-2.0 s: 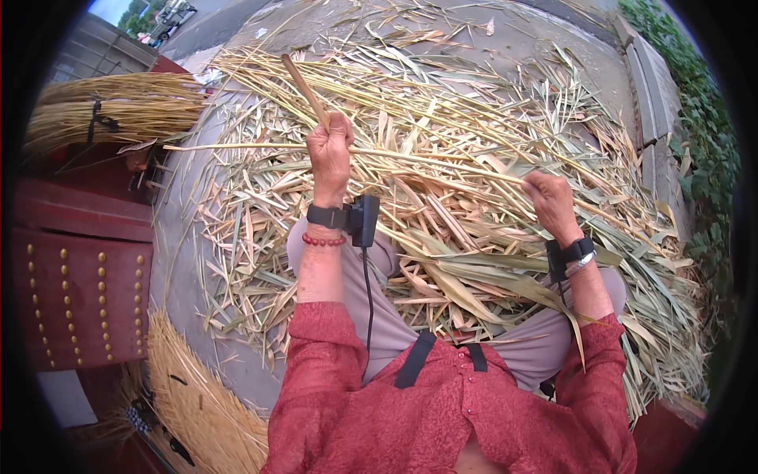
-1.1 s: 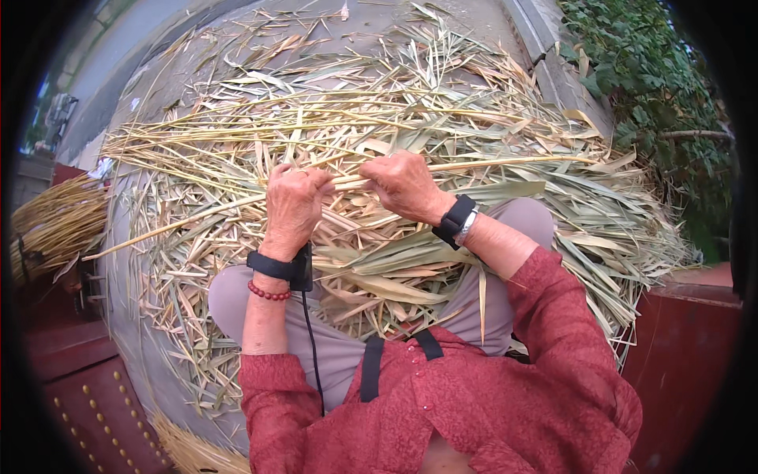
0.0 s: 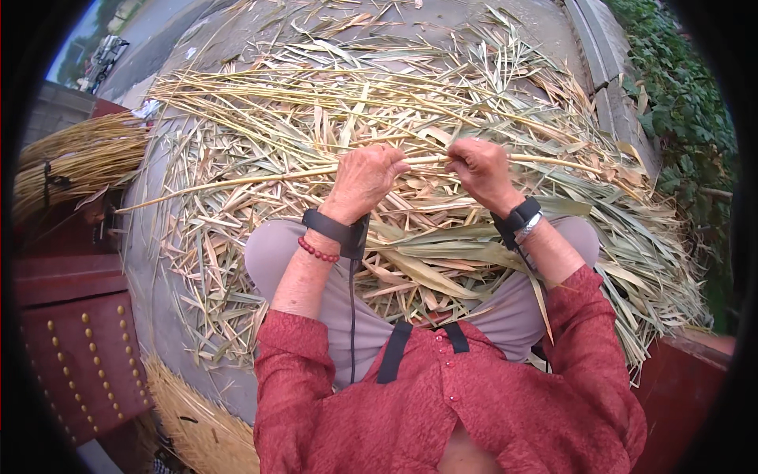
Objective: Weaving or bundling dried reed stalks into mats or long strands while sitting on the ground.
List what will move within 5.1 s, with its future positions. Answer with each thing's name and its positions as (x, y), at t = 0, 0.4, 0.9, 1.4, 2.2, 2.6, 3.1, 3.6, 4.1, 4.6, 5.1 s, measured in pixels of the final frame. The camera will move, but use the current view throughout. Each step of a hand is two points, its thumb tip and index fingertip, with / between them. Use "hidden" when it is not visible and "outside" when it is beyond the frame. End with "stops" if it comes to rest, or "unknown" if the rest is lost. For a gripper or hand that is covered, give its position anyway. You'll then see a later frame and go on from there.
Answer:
long dried reed stalk: (420, 160) (416, 166) (384, 157) (384, 149) (430, 139) (446, 120) (430, 124) (429, 144) (432, 155) (431, 153) (444, 128)
long pale reed leaf: hidden hidden hidden hidden hidden hidden hidden hidden hidden (375, 97) (521, 291)
left hand: (404, 164)/(400, 157) (395, 167)/(391, 165) (204, 139)/(210, 136) (180, 150)/(186, 153) (373, 142)/(371, 135) (289, 134)/(289, 121) (321, 128)/(325, 124) (386, 148)/(385, 137) (416, 160)/(413, 155) (260, 102)/(264, 102) (425, 190)/(430, 175)
right hand: (451, 162)/(457, 157) (448, 164)/(446, 167) (451, 159)/(451, 160) (477, 150)/(476, 151) (463, 147)/(461, 141) (514, 133)/(511, 129) (507, 132)/(508, 127) (476, 146)/(472, 147) (466, 157)/(463, 157) (483, 155)/(481, 157) (482, 135)/(485, 135)

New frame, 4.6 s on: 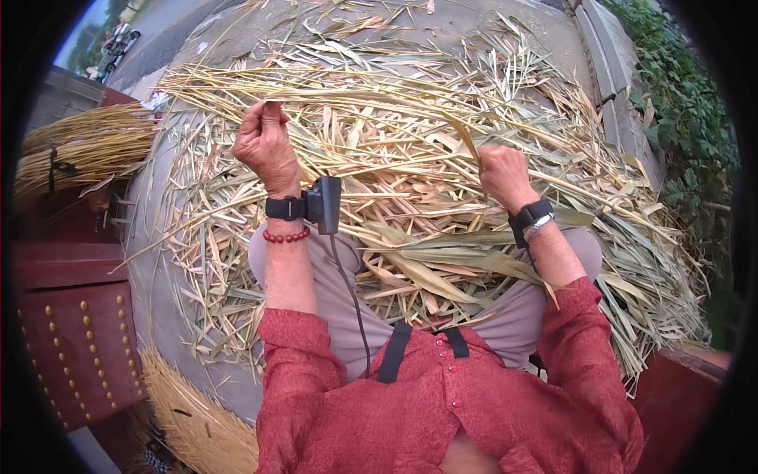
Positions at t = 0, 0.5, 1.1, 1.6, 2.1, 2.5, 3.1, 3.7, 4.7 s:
long dried reed stalk: (438, 158) (452, 134) (386, 126) (352, 59) hidden hidden hidden hidden hidden
leafy dried reed stalk: hidden hidden hidden hidden (436, 147) (433, 139) (431, 140) (441, 135) (473, 111)
long pale reed leaf: (385, 101) (521, 298) hidden hidden hidden hidden hidden hidden hidden
left hand: (272, 100)/(276, 100) (430, 194)/(436, 179) (352, 118)/(369, 126) (312, 45)/(327, 56) (404, 136)/(392, 136) (400, 142)/(394, 138) (402, 133)/(399, 119) (433, 142)/(435, 135) (432, 101)/(431, 101)
right hand: (490, 162)/(488, 164) (489, 142)/(492, 143) (512, 146)/(515, 146) (534, 139)/(535, 142) (460, 157)/(465, 159) (457, 147)/(462, 151) (457, 146)/(455, 148) (453, 147)/(452, 144) (525, 140)/(531, 128)

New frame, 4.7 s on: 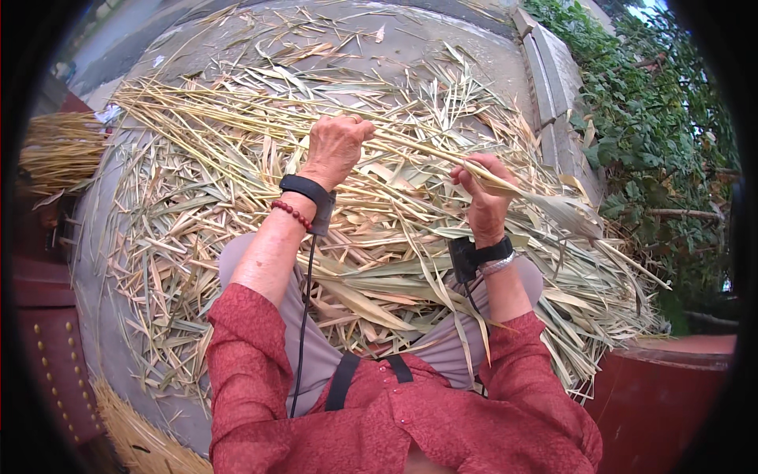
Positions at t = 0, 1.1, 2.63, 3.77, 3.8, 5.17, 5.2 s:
leafy dried reed stalk: (409, 143) (432, 152) (437, 167) (420, 165) (420, 165) (442, 159) (431, 158)
gray-green reed leaf: (557, 211) (480, 130) (436, 122) (415, 133) (412, 132) (413, 120) (417, 121)
left hand: (369, 133)/(368, 133) (419, 133)/(420, 125) (439, 176)/(431, 152) (409, 152)/(411, 150) (408, 150)/(409, 147) (399, 162)/(398, 154) (403, 165)/(402, 157)
right hand: (460, 171)/(466, 158) (455, 156)/(459, 157) (445, 171)/(449, 159) (432, 164)/(434, 165) (431, 164)/(433, 166) (488, 168)/(480, 162) (453, 177)/(447, 166)

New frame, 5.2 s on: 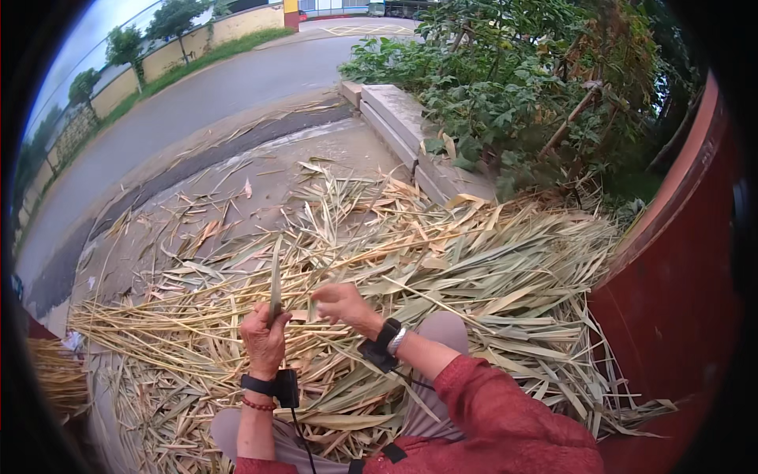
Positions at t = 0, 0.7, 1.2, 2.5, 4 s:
leafy dried reed stalk: (306, 296) (305, 325) (283, 317) (280, 305) (269, 318)
gray-green reed leaf: (276, 278) (294, 285) (261, 293) (249, 278) hidden
left hand: (287, 316)/(282, 312) (298, 325)/(294, 323) (286, 314)/(284, 308) (277, 304)/(276, 310) (255, 379)/(263, 375)
right hand: (332, 297)/(325, 290) (297, 330)/(291, 331) (291, 325)/(286, 326) (284, 290)/(285, 300) (302, 282)/(303, 290)

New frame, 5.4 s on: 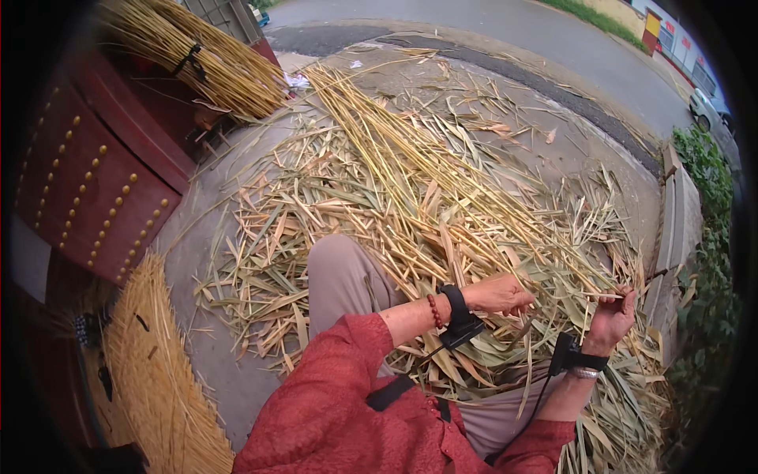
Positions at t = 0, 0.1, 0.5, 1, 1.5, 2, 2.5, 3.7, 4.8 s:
leafy dried reed stalk: (557, 249) (558, 251) (537, 233) (535, 220) (528, 225) (458, 221) (449, 216) (436, 210) hidden
left hand: (532, 299)/(524, 307) (535, 268)/(535, 282) (519, 214)/(521, 204) (524, 199)/(528, 196) (520, 202)/(524, 198) (446, 194)/(446, 190) (439, 197)/(436, 190) (422, 186)/(415, 185) (461, 267)/(476, 258)
right hand: (636, 292)/(626, 293) (639, 295)/(628, 295) (646, 309)/(636, 308) (649, 321)/(640, 319) (645, 318)/(637, 315) (549, 286)/(544, 288) (539, 285)/(535, 286) (515, 266)/(511, 268) (470, 229)/(468, 229)

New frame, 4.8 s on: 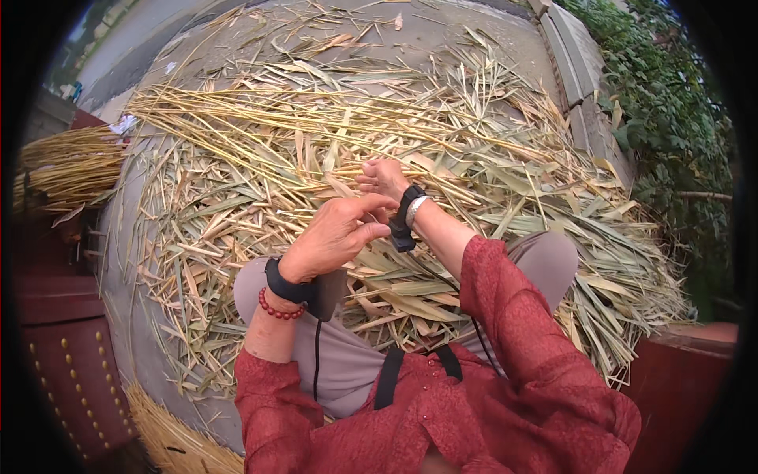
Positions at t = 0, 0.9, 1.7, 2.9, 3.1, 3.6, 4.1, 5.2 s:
thin yellow reed stalk: hidden (495, 165) (528, 155) (417, 173) (417, 179) (413, 189) (409, 185) (428, 178)
left hand: (384, 231)/(395, 209) (393, 248)/(407, 229) (397, 232)/(407, 210) (360, 177)/(357, 166) (379, 184)/(374, 173) (359, 171)/(360, 170) (218, 161)/(242, 148) (341, 168)/(338, 167)
right hand: (364, 165)/(362, 164) (517, 168)/(513, 169) (552, 147)/(549, 145) (482, 163)/(466, 171) (473, 168)/(457, 176) (468, 174)/(452, 181) (471, 174)/(459, 181) (495, 171)/(473, 175)

